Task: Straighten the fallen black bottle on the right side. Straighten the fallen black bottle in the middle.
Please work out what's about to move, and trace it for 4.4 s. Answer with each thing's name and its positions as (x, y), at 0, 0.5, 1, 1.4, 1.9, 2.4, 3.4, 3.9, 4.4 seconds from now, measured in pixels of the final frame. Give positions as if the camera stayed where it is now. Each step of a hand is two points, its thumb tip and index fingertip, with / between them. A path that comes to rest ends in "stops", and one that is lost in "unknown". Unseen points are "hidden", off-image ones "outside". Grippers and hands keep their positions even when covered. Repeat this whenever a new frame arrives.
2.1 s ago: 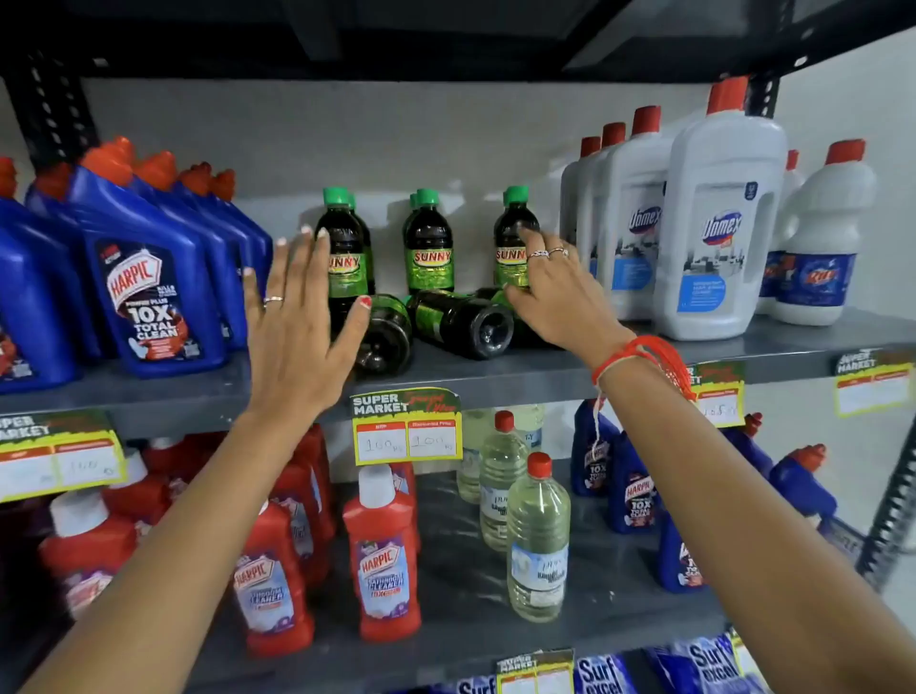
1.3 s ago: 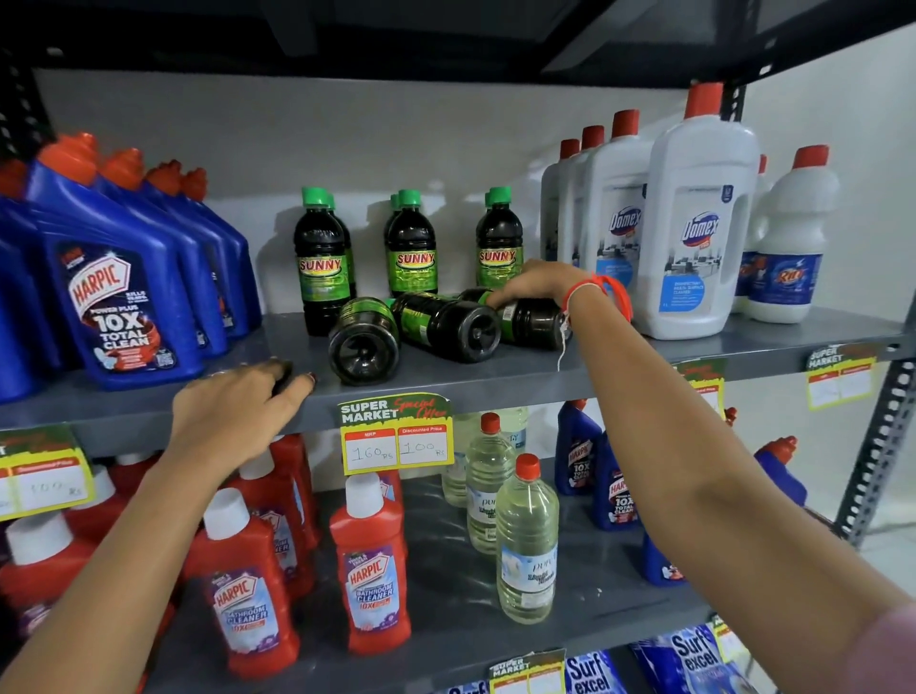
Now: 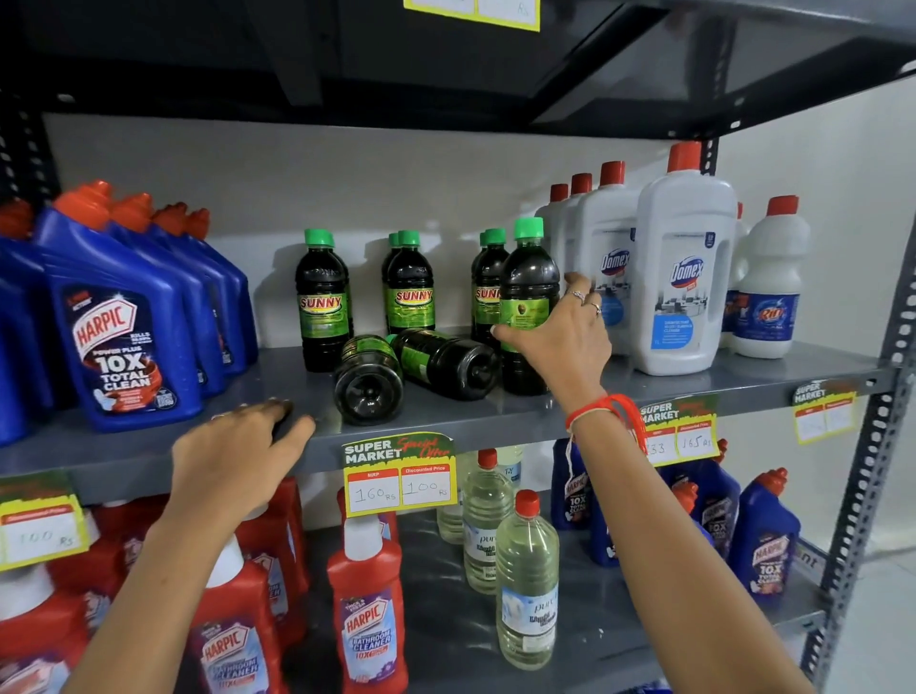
black Sunny bottle with green cap: (445, 362) (445, 362) (445, 362) (445, 362) (445, 362) (441, 359) (436, 315) stops
left hand: (305, 406)/(292, 404) (305, 406)/(290, 403) (305, 406)/(290, 406) (305, 410)/(289, 411) (311, 418)/(292, 412) (309, 424)/(286, 432) (307, 430)/(280, 442) stops
right hand: (493, 326)/(569, 280) (498, 331)/(547, 296) (509, 329)/(555, 302) (508, 330)/(545, 309) (404, 348)/(430, 314) (395, 349)/(438, 328) (393, 322)/(487, 266) (427, 321)/(465, 299) (420, 323)/(468, 297)

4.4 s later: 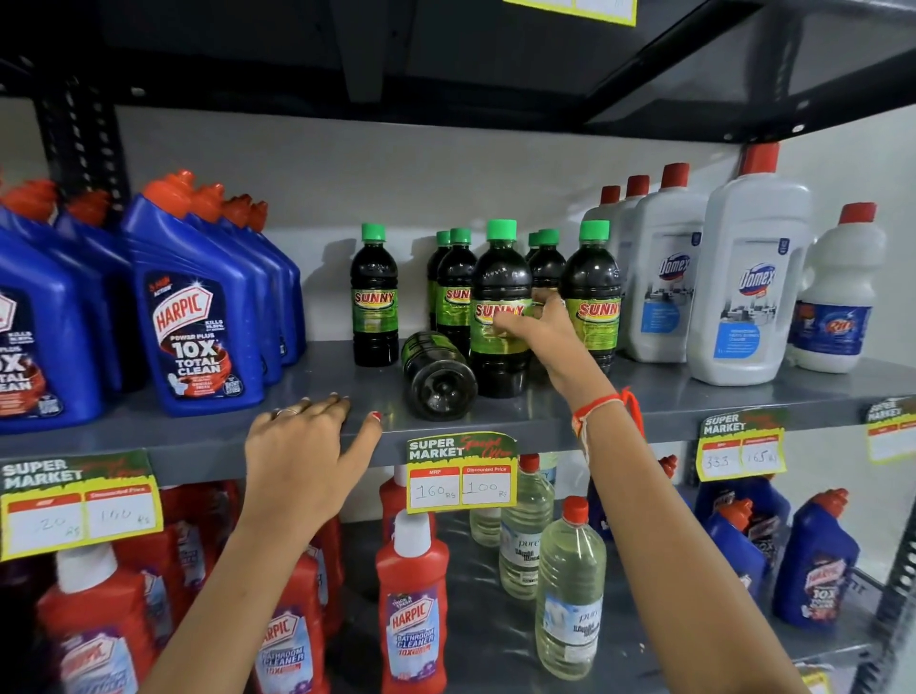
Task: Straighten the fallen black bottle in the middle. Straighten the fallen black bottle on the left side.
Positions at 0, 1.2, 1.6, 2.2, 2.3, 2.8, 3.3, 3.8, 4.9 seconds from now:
black Sunny bottle with green cap: (438, 375) hidden (424, 369) (369, 315) (371, 314) (382, 312) (384, 312) (382, 311) (373, 312)
left hand: (374, 425)/(341, 436) (349, 431)/(310, 435) (347, 430)/(311, 440) (346, 430)/(306, 437) (345, 429)/(307, 436) (346, 431)/(311, 433) (347, 430)/(312, 433) (347, 430)/(312, 436) (466, 433)/(443, 395)

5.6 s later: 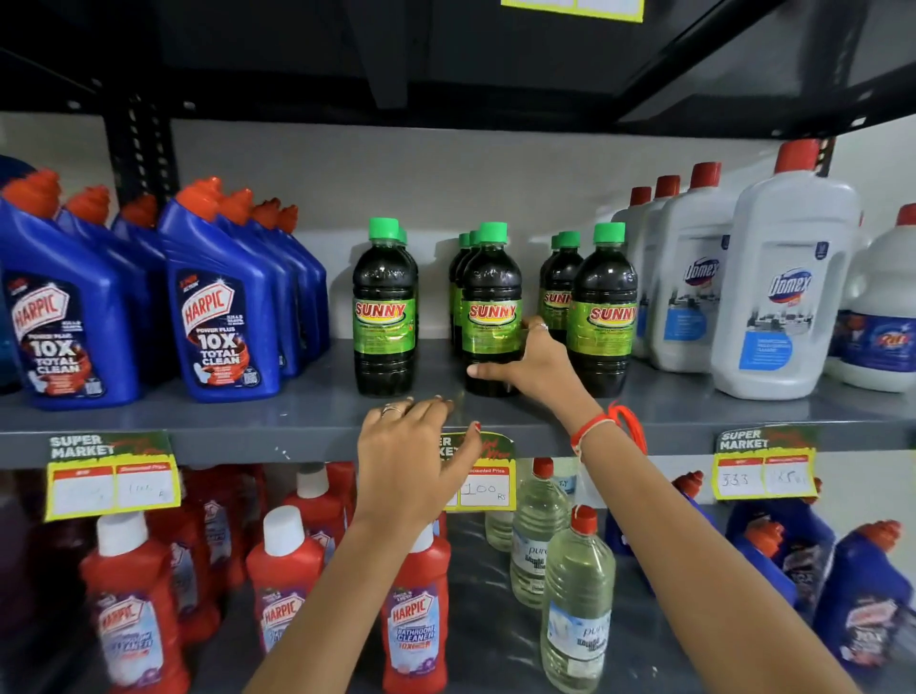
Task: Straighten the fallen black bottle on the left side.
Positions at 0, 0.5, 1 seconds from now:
left hand: (472, 430)/(448, 428) (473, 431)/(450, 426) (559, 400)/(525, 361)
right hand: (467, 368)/(515, 332) (467, 367)/(513, 329) (596, 344)/(642, 315)

